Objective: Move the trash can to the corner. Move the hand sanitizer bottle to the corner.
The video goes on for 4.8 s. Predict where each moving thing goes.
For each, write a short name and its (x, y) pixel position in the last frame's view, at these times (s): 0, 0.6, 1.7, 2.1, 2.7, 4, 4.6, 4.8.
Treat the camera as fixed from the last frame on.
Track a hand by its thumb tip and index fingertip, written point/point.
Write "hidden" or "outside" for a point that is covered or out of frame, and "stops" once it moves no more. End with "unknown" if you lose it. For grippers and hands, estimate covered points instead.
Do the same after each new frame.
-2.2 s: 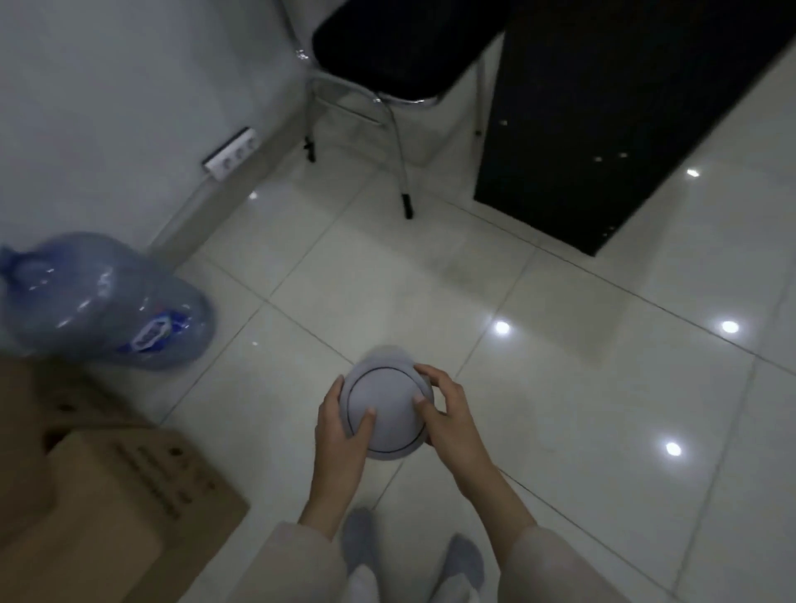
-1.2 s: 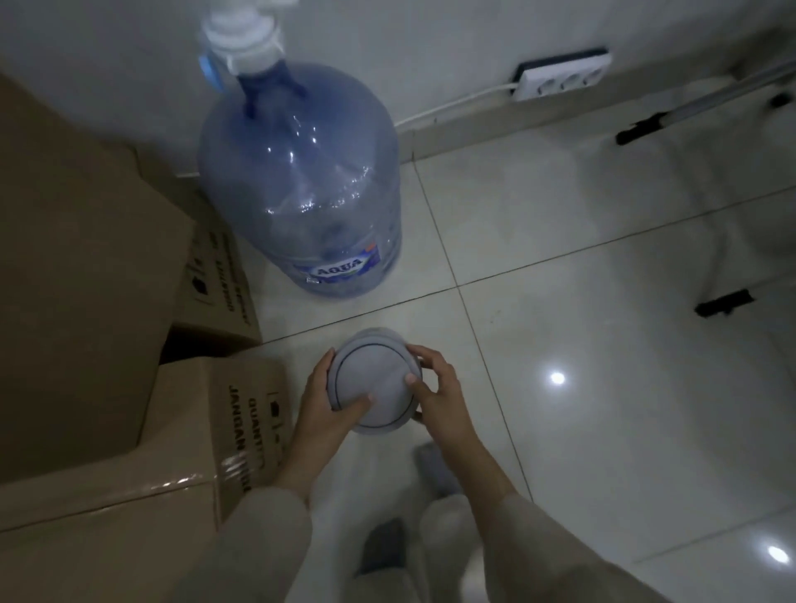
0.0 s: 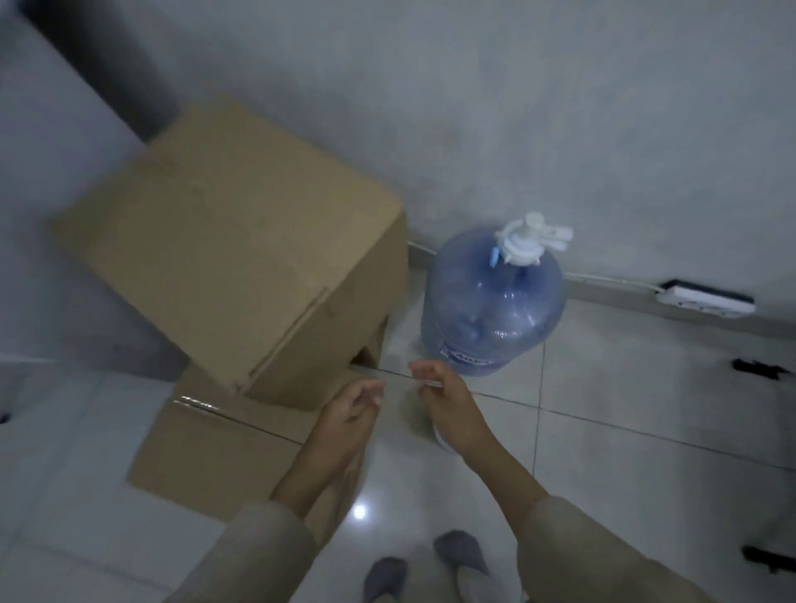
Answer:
right hand: (426, 394)/(411, 375) outside unknown

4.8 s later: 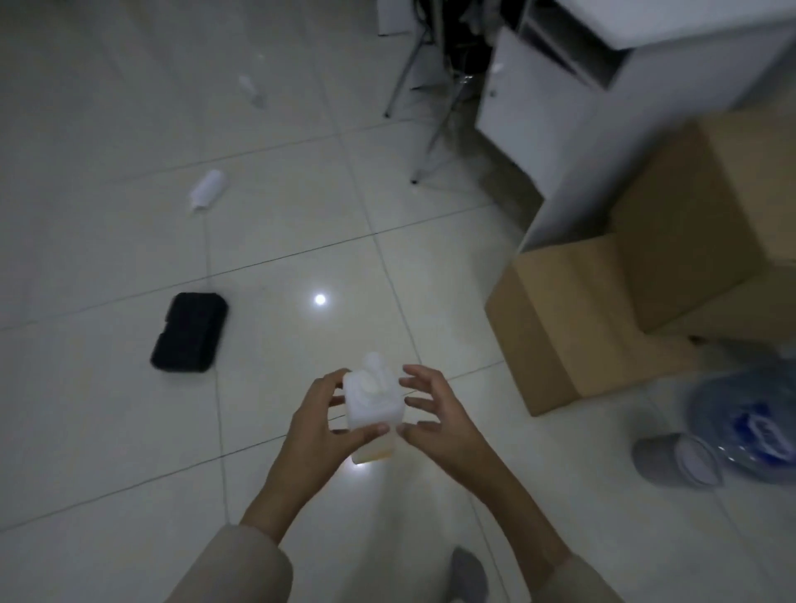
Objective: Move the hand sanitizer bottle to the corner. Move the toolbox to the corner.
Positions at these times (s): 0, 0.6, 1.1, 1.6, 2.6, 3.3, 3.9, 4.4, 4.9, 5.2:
white pump bottle with yellowish base: (373, 408) (676, 367) (705, 393) (643, 415) (643, 429) stops
black toolbox with green latch: (189, 332) (189, 332) (189, 332) (189, 332) (189, 332) (189, 332) (189, 332) (189, 332) (194, 335) (177, 310)
left hand: (389, 428)/(359, 372) (714, 391)/(700, 344) (710, 390)/(714, 369) (655, 399)/(667, 366) (533, 310)/(521, 294) (202, 313)/(190, 304) (135, 287)/(131, 284) (145, 322)/(137, 326) (164, 343)/(168, 364) (142, 314)/(133, 334)
right hand: (391, 426)/(399, 371) (719, 366)/(721, 342) (736, 387)/(731, 382) (669, 420)/(655, 408) (571, 312)/(553, 303) (287, 279)/(265, 277) (208, 251)/(191, 253) (192, 274)/(188, 275) (192, 302)/(209, 300) (181, 280)/(205, 281)

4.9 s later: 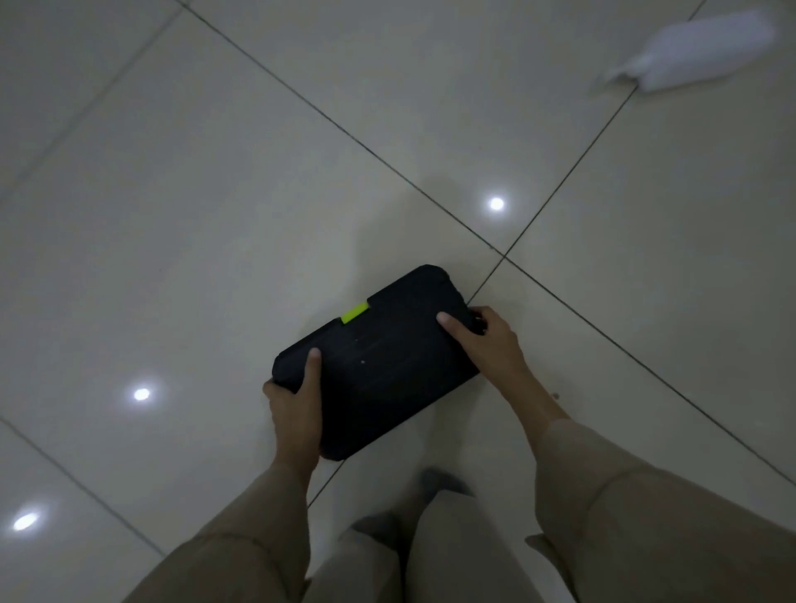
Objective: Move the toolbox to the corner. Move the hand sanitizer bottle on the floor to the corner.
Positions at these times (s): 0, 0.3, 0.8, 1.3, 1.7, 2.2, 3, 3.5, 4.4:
black toolbox with green latch: (377, 361) (402, 330) hidden hidden hidden hidden outside outside hidden
left hand: (321, 353)/(296, 369) (336, 303)/(287, 299) unknown
right hand: (436, 312)/(459, 310) (479, 295)/(501, 301) unknown

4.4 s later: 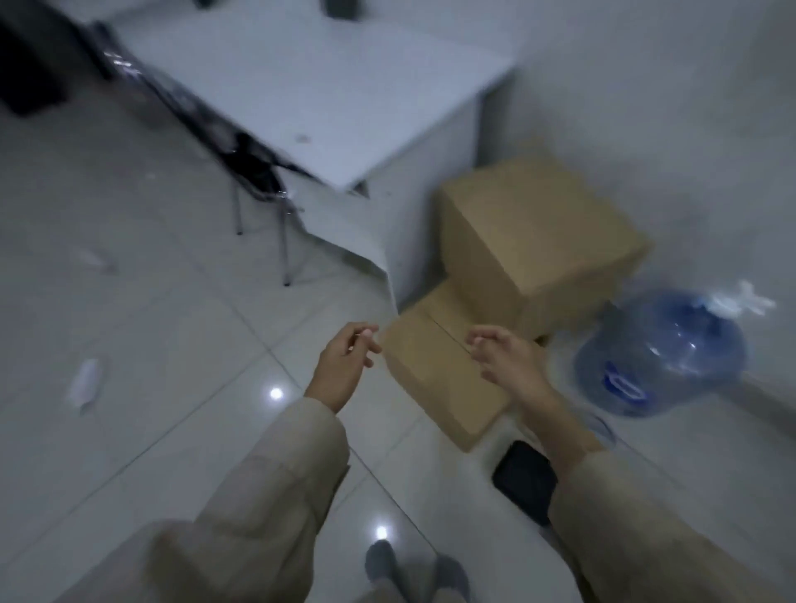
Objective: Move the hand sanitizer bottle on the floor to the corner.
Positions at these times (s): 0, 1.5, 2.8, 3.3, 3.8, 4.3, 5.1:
translucent white pump bottle: (91, 259) (91, 259) (91, 259) (91, 259) (88, 261) (76, 297) (97, 360)
left hand: (359, 331)/(371, 330) outside outside outside (32, 272)/(34, 268) (43, 289)/(37, 291) (79, 347)/(92, 360)
right hand: (471, 339)/(457, 330) outside outside outside (75, 261)/(88, 249) (73, 285)/(70, 287) (65, 355)/(51, 370)

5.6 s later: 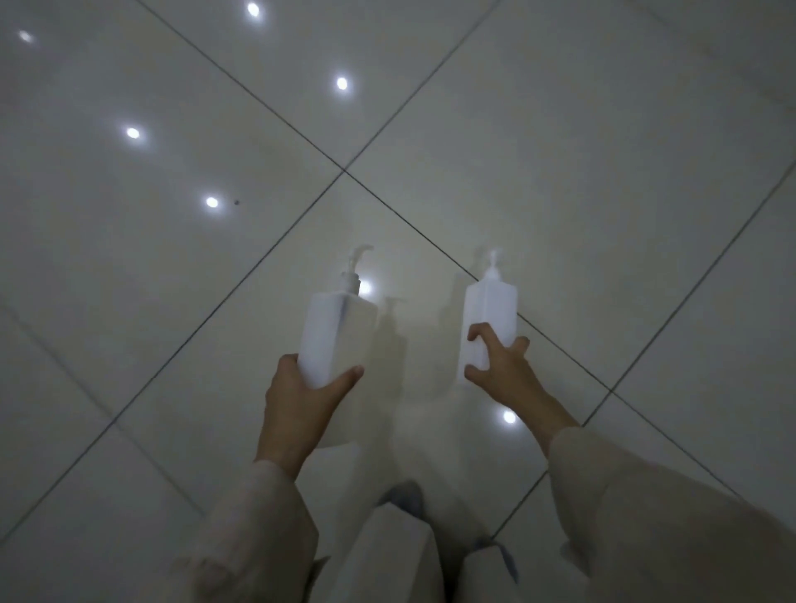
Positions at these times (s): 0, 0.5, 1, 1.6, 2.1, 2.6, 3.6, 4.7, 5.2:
translucent white pump bottle: (333, 361) hidden hidden hidden hidden hidden hidden outside outside
white pump bottle: (489, 326) hidden hidden hidden hidden hidden hidden outside outside

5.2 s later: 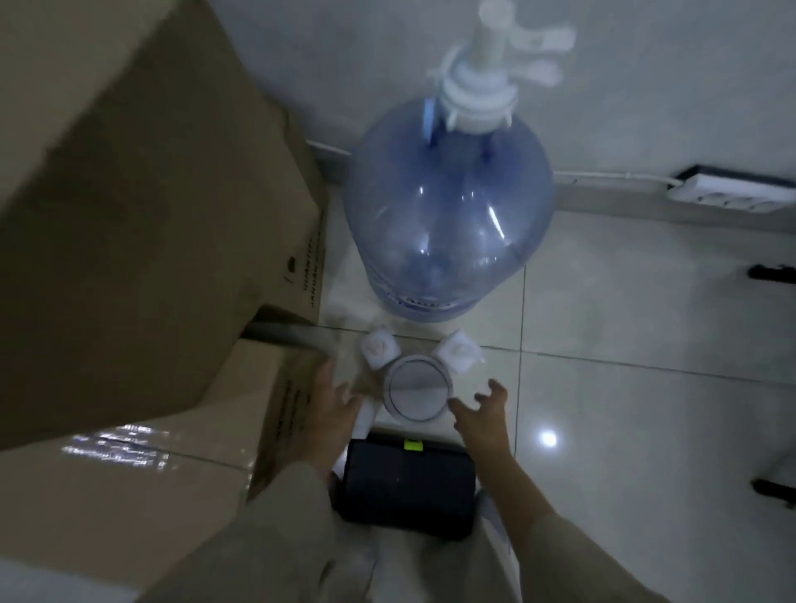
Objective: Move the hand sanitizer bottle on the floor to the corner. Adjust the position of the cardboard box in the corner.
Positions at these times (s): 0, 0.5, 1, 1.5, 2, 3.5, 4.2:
large plain cardboard box: (137, 211) (137, 211) outside outside outside outside (5, 59)
cardboard box with printed handling symbols: (298, 255) (298, 255) (298, 255) (298, 255) (298, 255) (140, 289) (134, 280)
left hand: (350, 395)/(333, 358) (1, 476)/(15, 440) outside outside outside outside (7, 256)/outside
right hand: (442, 400)/(480, 378) outside/(78, 221) outside/(64, 42) (58, 89)/outside (94, 86)/(82, 12) (197, 242)/(243, 248) (207, 249)/(226, 251)

